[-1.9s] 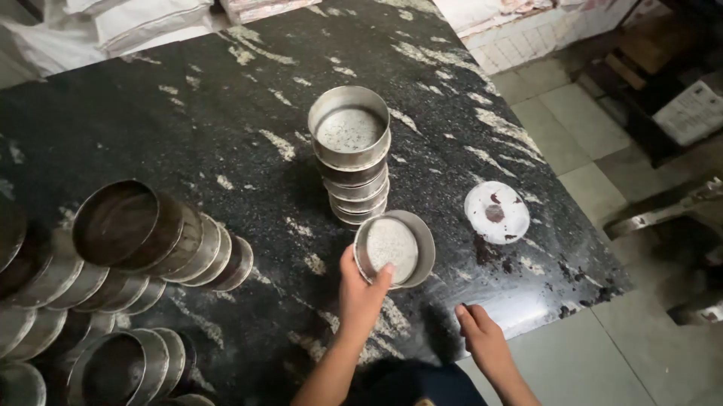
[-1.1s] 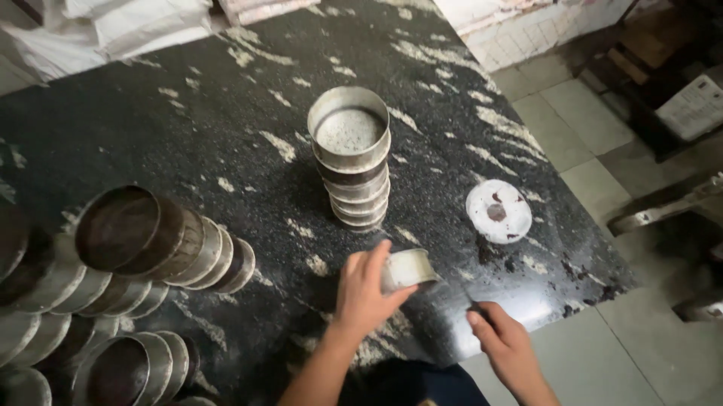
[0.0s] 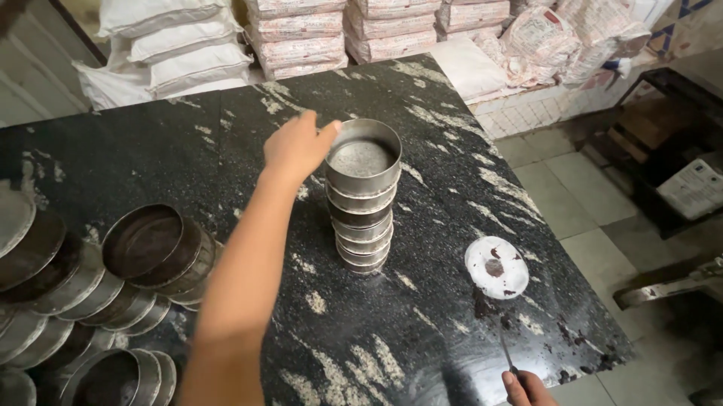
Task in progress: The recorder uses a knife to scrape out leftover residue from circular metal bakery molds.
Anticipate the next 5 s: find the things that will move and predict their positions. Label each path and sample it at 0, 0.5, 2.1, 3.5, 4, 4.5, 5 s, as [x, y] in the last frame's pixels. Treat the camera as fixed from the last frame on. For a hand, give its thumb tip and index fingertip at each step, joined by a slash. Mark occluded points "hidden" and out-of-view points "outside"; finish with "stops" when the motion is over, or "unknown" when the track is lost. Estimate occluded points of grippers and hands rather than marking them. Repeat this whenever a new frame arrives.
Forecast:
dark tarnished round metal mold: hidden outside outside [243, 312] stops
short stack of silver molds: hidden outside outside [266, 327] stops
black-handled knife: [508, 359] [366, 357] [335, 374] [403, 316] [360, 398] [504, 350] hidden
left hand: [333, 123]/[315, 126] [287, 289]/[343, 254] outside [191, 382]/[211, 370] [204, 383]/[215, 374] outside outside
right hand: [506, 376]/[511, 377] [380, 368]/[392, 368] [338, 391]/[345, 381] [400, 332]/[408, 309] outside/[370, 381] [503, 386]/[505, 359] outside

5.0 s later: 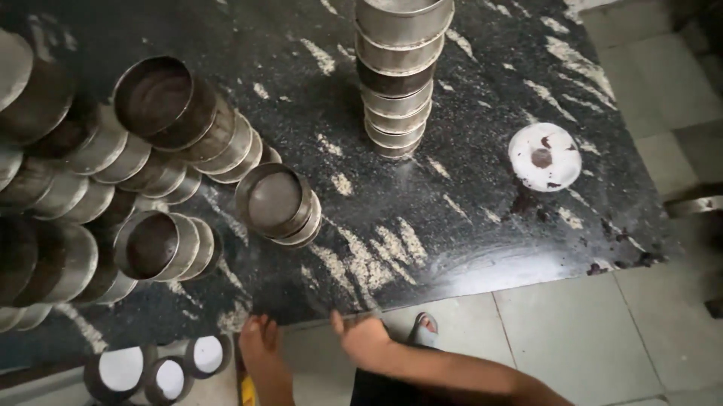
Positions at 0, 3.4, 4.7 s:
dark tarnished round metal mold: [273, 200] hidden [470, 169]
black-handled knife: hidden [611, 278] [445, 206]
right hand: [354, 345]/[339, 311] [593, 289]/[606, 288] [452, 212]/[450, 217]

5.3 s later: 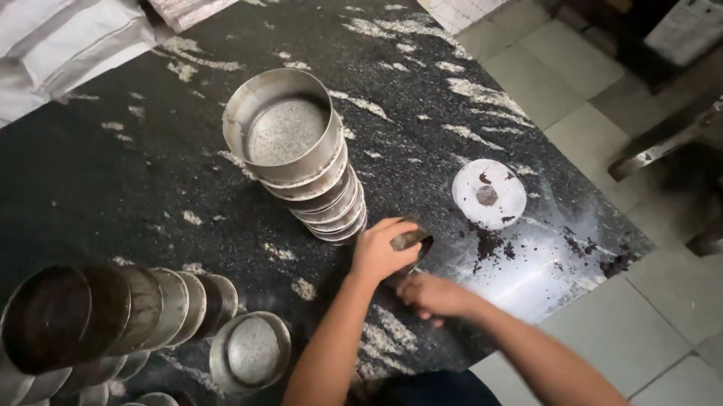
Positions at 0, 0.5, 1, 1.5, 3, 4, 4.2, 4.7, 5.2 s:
black-handled knife: [409, 279] [409, 280] [425, 271] [429, 263] [428, 270] [412, 281] [429, 265] [414, 282] [415, 274]
left hand: [418, 245]/[414, 224] [420, 248]/[415, 226] [420, 248]/[416, 224] [417, 247]/[413, 222] [412, 259]/[405, 236] [409, 256]/[403, 233] [407, 258]/[402, 233] [407, 268]/[399, 237] [412, 256]/[399, 236]
right hand: [414, 281]/[412, 287] [406, 285]/[409, 294] [407, 268]/[415, 280] [419, 275]/[420, 284] [411, 281]/[415, 293] [408, 287]/[417, 295] [415, 278]/[423, 288] [416, 288]/[418, 294] [409, 282]/[413, 296]

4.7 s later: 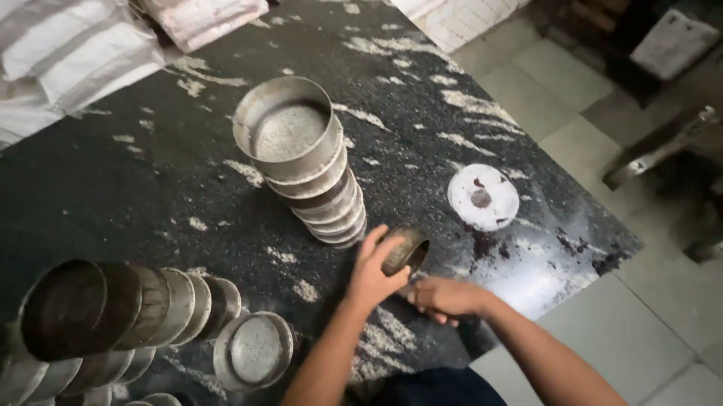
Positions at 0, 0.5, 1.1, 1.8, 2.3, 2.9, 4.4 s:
dark tarnished round metal mold: [404, 254] [406, 255] [410, 249] [411, 257] [404, 271] [414, 260] [406, 273]
black-handled knife: [413, 284] [415, 277] [423, 271] [405, 289] [423, 278] [432, 267] [427, 276]
left hand: [406, 267]/[398, 237] [411, 256]/[398, 237] [413, 255]/[401, 236] [411, 256]/[402, 235] [410, 267]/[398, 247] [415, 262]/[406, 244] [410, 271]/[399, 246]

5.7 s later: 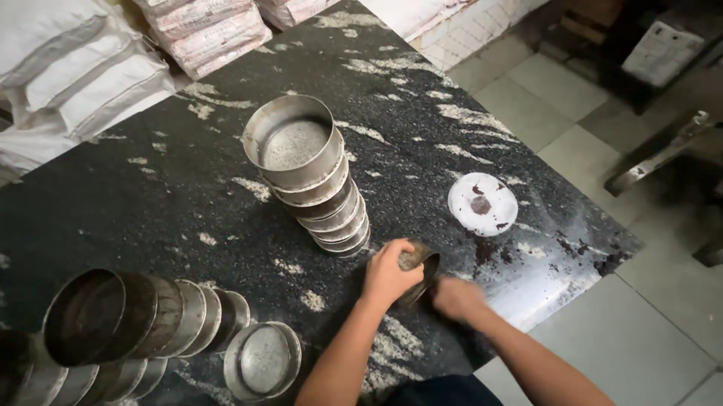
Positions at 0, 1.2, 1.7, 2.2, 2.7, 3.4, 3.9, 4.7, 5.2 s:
dark tarnished round metal mold: [417, 271] [420, 260] [416, 268] [414, 271] [408, 263] [406, 267] [416, 259] [409, 263] [395, 258]
black-handled knife: [433, 289] [439, 272] [410, 304] [435, 283] [410, 301] [421, 292] [420, 296] [433, 311] [442, 340]
left hand: [419, 265]/[409, 247] [420, 263]/[410, 244] [419, 265]/[409, 247] [420, 275]/[404, 254] [407, 270]/[395, 247] [407, 271]/[395, 250] [409, 268]/[400, 238] [407, 262]/[394, 246] [387, 246]/[371, 241]
right hand: [429, 302]/[435, 306] [429, 292]/[434, 294] [419, 304]/[428, 313] [426, 294]/[432, 297] [419, 303]/[422, 309] [418, 294]/[422, 300] [420, 294]/[424, 300] [412, 301]/[418, 312] [456, 352]/[424, 313]

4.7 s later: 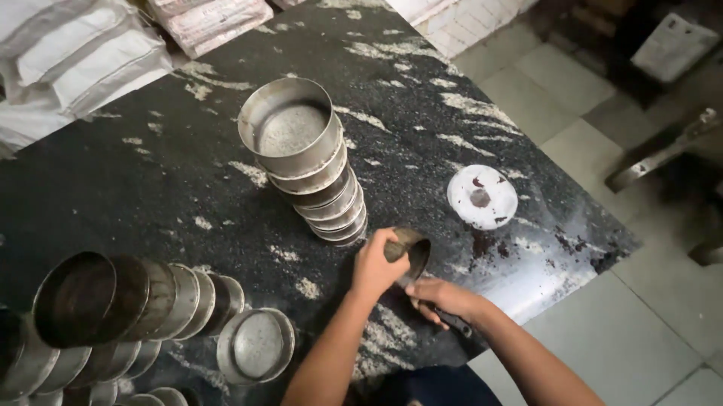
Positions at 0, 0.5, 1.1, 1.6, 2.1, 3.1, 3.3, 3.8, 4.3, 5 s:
dark tarnished round metal mold: [408, 255] [394, 249] [417, 235] [407, 246] [423, 259] [423, 296] [419, 283] [420, 276] [418, 278] [410, 284]
black-handled knife: [430, 303] [438, 334] [423, 283] [466, 268] [453, 284] [419, 317] [452, 303] [458, 306] [448, 301] [426, 301]
left hand: [406, 254]/[393, 237] [386, 238]/[370, 231] [419, 250]/[402, 221] [413, 261]/[397, 228] [412, 273]/[394, 243] [414, 291]/[406, 257] [416, 303]/[403, 264] [415, 302]/[403, 263] [409, 301]/[399, 266] [407, 299]/[399, 254]
right hand: [410, 293]/[415, 304] [452, 345]/[422, 306] [435, 300]/[428, 272] [460, 281]/[461, 279] [439, 277]/[430, 259] [425, 325]/[418, 281] [442, 304]/[436, 269] [441, 303]/[427, 267] [440, 302]/[432, 266] [426, 320]/[414, 282]

